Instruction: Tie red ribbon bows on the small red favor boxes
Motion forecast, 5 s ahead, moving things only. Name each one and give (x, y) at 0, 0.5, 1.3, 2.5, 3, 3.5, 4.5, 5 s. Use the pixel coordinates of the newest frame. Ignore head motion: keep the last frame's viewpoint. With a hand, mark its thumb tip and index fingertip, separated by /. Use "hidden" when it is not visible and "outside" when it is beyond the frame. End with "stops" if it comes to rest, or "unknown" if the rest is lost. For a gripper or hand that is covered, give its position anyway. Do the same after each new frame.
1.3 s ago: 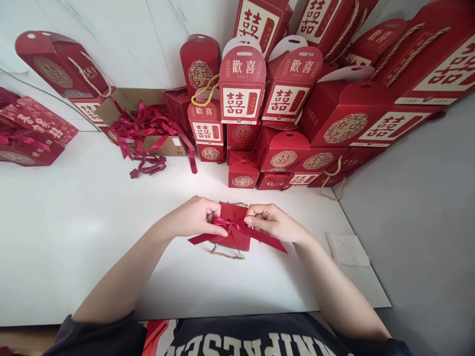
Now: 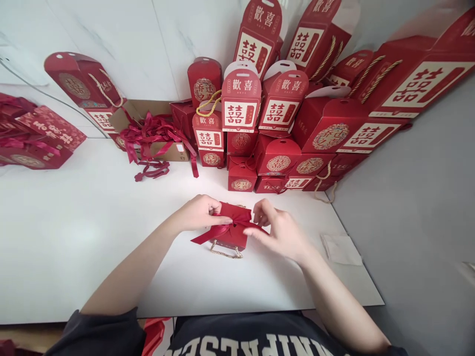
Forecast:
small red favor box with tied bow: (231, 227) (227, 233) (224, 230) hidden (15, 161) stops
small red favor box with red cord handles: (278, 156) (278, 156) (278, 156) (278, 156) (278, 156) (278, 156) (269, 169) (231, 197)
right hand: (246, 226)/(253, 215) (254, 227)/(263, 239) (230, 253)/(226, 251) (259, 252)/(255, 242) unknown

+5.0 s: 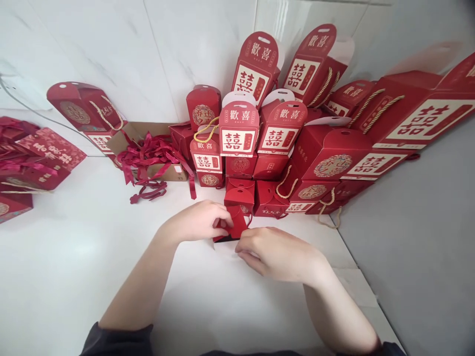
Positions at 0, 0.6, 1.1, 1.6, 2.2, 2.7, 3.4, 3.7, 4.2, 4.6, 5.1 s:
small red favor box with red cord handles: (231, 229) (230, 233) (235, 248) (230, 246) (227, 239) (218, 237) (221, 241) stops
long red satin ribbon: hidden hidden hidden hidden hidden hidden (218, 229) (245, 206) (310, 212) (259, 284) (277, 254)
left hand: (228, 232)/(232, 234) (222, 235)/(227, 235) (223, 248)/(226, 247) (218, 260)/(231, 233) (221, 228)/(213, 242) (170, 186)/(169, 179) (219, 215)/(222, 206) (231, 220)/(231, 226) (215, 252)/(216, 266) (200, 212)/(222, 185) (230, 242)/(243, 192)
right hand: (244, 255)/(246, 263) (242, 233)/(237, 232) (238, 236)/(241, 242) (240, 232)/(242, 234) (230, 233)/(232, 212) (223, 231)/(222, 209) (227, 225)/(216, 230) (249, 199)/(235, 212) (386, 166)/(348, 164) unknown

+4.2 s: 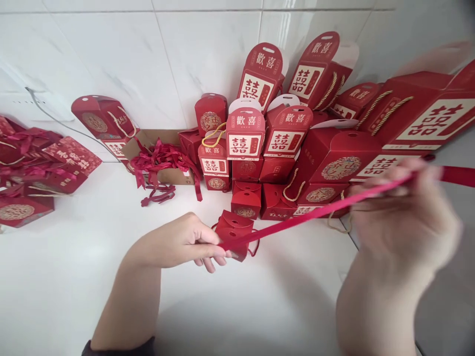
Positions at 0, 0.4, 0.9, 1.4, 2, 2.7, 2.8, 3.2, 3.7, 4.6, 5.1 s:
long red satin ribbon: (319, 213) (268, 285) (287, 254) (291, 261) (290, 266) (290, 265) (291, 265) (290, 266) (291, 266) (290, 263) (272, 250)
left hand: (225, 252)/(225, 266) (209, 213)/(230, 187) (239, 242)/(251, 193) (229, 247)/(246, 213) (232, 229)/(235, 225) (234, 222)/(238, 226) (235, 222)/(236, 228) (233, 220)/(232, 228) (236, 222)/(237, 225) (232, 214)/(232, 220) (229, 232)/(223, 218)

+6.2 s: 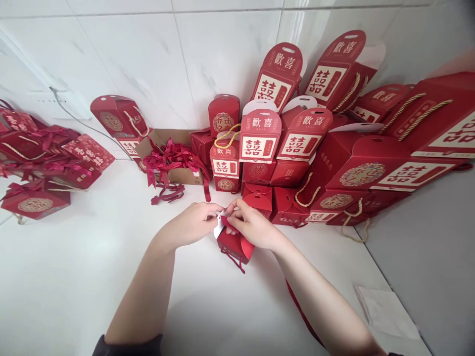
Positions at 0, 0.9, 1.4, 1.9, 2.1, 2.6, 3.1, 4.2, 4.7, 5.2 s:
small red favor box with red cord handles: (236, 240) (237, 241) (237, 241) (238, 242) (238, 241) (239, 236) (241, 238) (245, 245) (266, 266) (259, 251)
long red satin ribbon: (232, 225) (231, 225) (234, 223) (229, 226) (229, 225) (244, 231) (256, 238) (256, 226) (267, 233) (259, 240)
left hand: (217, 223)/(224, 225) (220, 218)/(218, 227) (224, 215)/(222, 225) (226, 222)/(230, 229) (226, 223)/(230, 230) (183, 203)/(184, 205) (234, 231)/(229, 221) (217, 216)/(221, 224) (238, 204)/(237, 190) (238, 202)/(235, 201)
right hand: (230, 220)/(229, 216) (229, 218)/(229, 216) (231, 217)/(227, 212) (229, 224)/(222, 212) (230, 223)/(221, 210) (253, 210)/(247, 199) (265, 232)/(266, 235) (307, 199)/(307, 198) (319, 183)/(307, 184) (279, 230)/(276, 220)

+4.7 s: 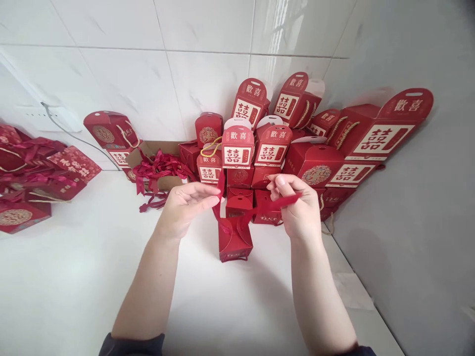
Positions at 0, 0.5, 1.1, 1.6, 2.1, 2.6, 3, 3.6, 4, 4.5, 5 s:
small red favor box with red cord handles: (235, 238) (234, 235) (234, 235) (234, 235) (234, 235) (234, 235) (234, 234) (239, 237) (242, 241) (244, 243) (245, 246)
long red satin ribbon: (241, 222) (234, 226) (236, 227) (239, 222) (238, 208) (239, 210) (248, 205) (252, 209) (258, 208) stops
left hand: (218, 200)/(218, 190) (218, 198)/(216, 198) (193, 187)/(189, 186) (221, 196)/(217, 195) (238, 198)/(233, 203) (240, 200)/(233, 204) (230, 233)/(245, 207) (237, 246)/(254, 221) (242, 243)/(249, 226) (245, 246)/(251, 240) (247, 241)/(251, 240)
right hand: (276, 181)/(269, 183) (257, 225)/(255, 217) (286, 219)/(281, 219) (267, 192)/(264, 203) (243, 194)/(238, 197) (243, 195)/(239, 198) (261, 187)/(258, 193) (263, 192)/(261, 200) (279, 188)/(277, 195) (276, 186)/(274, 194) (267, 176)/(264, 184)

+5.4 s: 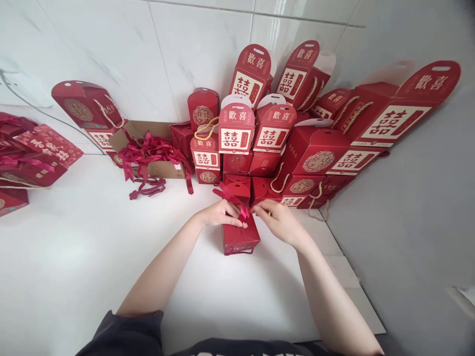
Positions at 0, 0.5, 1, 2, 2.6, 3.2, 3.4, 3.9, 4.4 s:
long red satin ribbon: (240, 211) (239, 209) (262, 226) (233, 230) (245, 240) (244, 241) (244, 240) (240, 241) (240, 239)
left hand: (243, 228)/(246, 228) (242, 231)/(246, 229) (243, 225)/(245, 229) (240, 234)/(241, 235) (240, 235)/(242, 235) (234, 224)/(234, 227) stops
right hand: (255, 205)/(250, 214) (245, 211)/(242, 212) (268, 228)/(267, 233) (241, 229)/(249, 231) (249, 225)/(247, 225) (243, 222)/(235, 226) (243, 224)/(238, 226) (248, 218)/(241, 216) (245, 224)/(237, 219)

